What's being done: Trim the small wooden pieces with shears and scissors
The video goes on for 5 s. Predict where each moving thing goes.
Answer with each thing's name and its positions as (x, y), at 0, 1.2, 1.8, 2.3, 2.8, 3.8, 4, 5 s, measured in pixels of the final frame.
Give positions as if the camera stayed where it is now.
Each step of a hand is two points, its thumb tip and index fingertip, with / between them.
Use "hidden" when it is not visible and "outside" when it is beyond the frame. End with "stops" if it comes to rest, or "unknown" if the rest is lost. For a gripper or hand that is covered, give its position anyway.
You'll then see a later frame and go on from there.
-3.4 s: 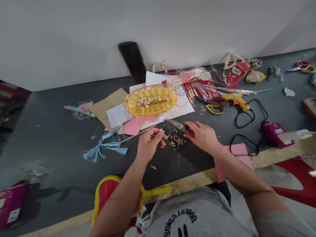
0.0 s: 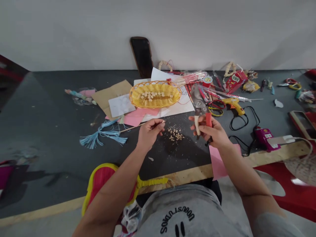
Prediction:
red-handled pruning shears: (202, 117) (178, 131) (178, 133) stops
small wooden piece: (163, 122) (159, 122) (159, 123) (158, 125) (160, 128) stops
left hand: (166, 124)/(165, 122) (164, 123)/(162, 124) (164, 123)/(162, 125) (162, 125)/(163, 127) (163, 129)/(161, 131) (164, 129)/(161, 129) stops
right hand: (198, 127)/(199, 122) (185, 136)/(179, 132) (185, 138)/(179, 124) (187, 139)/(178, 128) (188, 139)/(177, 127) (188, 139)/(178, 125) (189, 139)/(177, 127) (189, 139)/(178, 128)

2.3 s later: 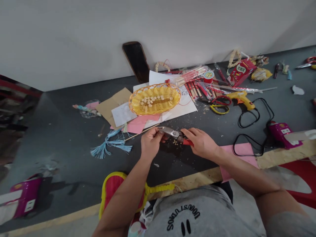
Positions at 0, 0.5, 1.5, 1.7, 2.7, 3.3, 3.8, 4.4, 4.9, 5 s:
small wooden piece: (160, 130) (162, 134) (162, 133) (163, 134) (163, 133) (162, 132) (162, 132) (163, 136) (162, 131) (162, 131)
left hand: (164, 131)/(165, 132) (165, 135)/(164, 137) (166, 134)/(164, 135) (167, 134)/(164, 136) (168, 134)/(166, 136) (167, 132)/(165, 134) (167, 132)/(165, 134) (169, 138)/(163, 140) (167, 131)/(165, 132) (168, 132)/(165, 134)

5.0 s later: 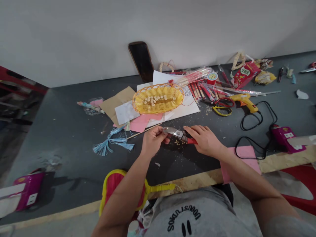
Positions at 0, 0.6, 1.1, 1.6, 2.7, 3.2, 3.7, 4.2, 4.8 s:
red-handled pruning shears: (184, 136) (185, 139) (184, 136) (184, 138) (186, 135) (199, 122) (202, 116) (205, 118) (205, 116)
right hand: (195, 140)/(184, 128) (196, 143)/(183, 132) (196, 141)/(184, 128) (196, 143)/(183, 132) (196, 138)/(186, 129) (202, 127)/(198, 118) (200, 123)/(196, 119) (185, 131)/(182, 134) (206, 123)/(206, 114)

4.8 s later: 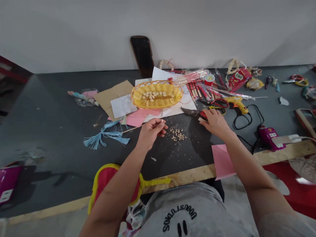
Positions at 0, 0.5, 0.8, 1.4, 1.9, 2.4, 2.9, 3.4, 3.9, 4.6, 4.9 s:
red-handled pruning shears: (201, 115) (205, 111) (206, 112) (182, 128) (181, 130) (181, 130) (180, 132) stops
small wooden piece: (163, 121) (162, 120) (162, 121) (161, 121) (161, 123) (162, 123) (161, 124) (161, 126) stops
left hand: (167, 123)/(165, 123) (166, 122)/(164, 121) (165, 122)/(165, 121) (164, 122)/(163, 122) (166, 124)/(164, 125) (165, 124)/(165, 126) (164, 125)/(165, 127) (165, 126)/(165, 129) (169, 131)/(165, 133) (165, 127)/(165, 129) (165, 128)/(166, 130)
right hand: (201, 121)/(202, 113) (201, 117)/(201, 121) (199, 121)/(199, 121) (191, 135)/(184, 131) (189, 136)/(182, 133) (189, 137)/(183, 134) (188, 137)/(178, 124) (189, 136)/(179, 126) (192, 139)/(178, 128) (190, 137)/(179, 125) (189, 139)/(179, 128)

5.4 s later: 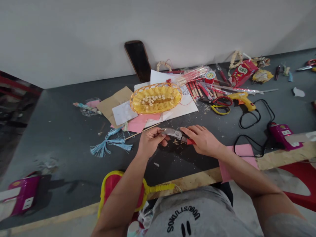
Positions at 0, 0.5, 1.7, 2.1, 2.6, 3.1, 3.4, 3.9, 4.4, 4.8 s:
red-handled pruning shears: (183, 137) (184, 137) (184, 137) (184, 138) (183, 137) (183, 138) (183, 137) (184, 138) (187, 133) (195, 125)
small wooden piece: (163, 133) (165, 133) (164, 135) (165, 136) (163, 132) (164, 132) (164, 135) (165, 133) (163, 127) (163, 126)
left hand: (167, 134)/(166, 136) (170, 133)/(167, 135) (169, 136)/(166, 137) (171, 137)/(167, 138) (167, 133)/(166, 135) (168, 134)/(168, 137) (168, 135)/(166, 138) (169, 134)/(167, 138) (167, 128)/(165, 131) (166, 127)/(165, 129)
right hand: (194, 141)/(180, 129) (194, 140)/(181, 130) (195, 141)/(180, 130) (195, 141)/(181, 131) (194, 140)/(180, 128) (194, 141)/(181, 131) (195, 141)/(181, 130) (194, 142)/(181, 132) (193, 136)/(184, 129) (198, 128)/(193, 121)

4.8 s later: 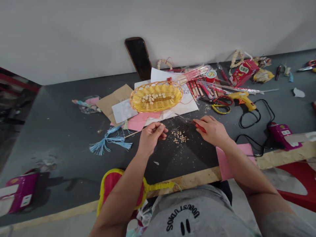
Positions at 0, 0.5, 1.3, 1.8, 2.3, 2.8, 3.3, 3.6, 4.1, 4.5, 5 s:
red-handled pruning shears: (195, 124) (192, 116) (192, 116) (192, 116) (192, 116) (199, 121) (211, 125) (203, 125) (182, 125) stops
right hand: (198, 127)/(193, 120) (184, 122)/(176, 118) (182, 118)/(177, 119) (182, 119)/(179, 119) (186, 128)/(184, 129) (201, 129)/(201, 122) (208, 127)/(208, 126) (203, 137)/(199, 127) (195, 137)/(184, 127) stops

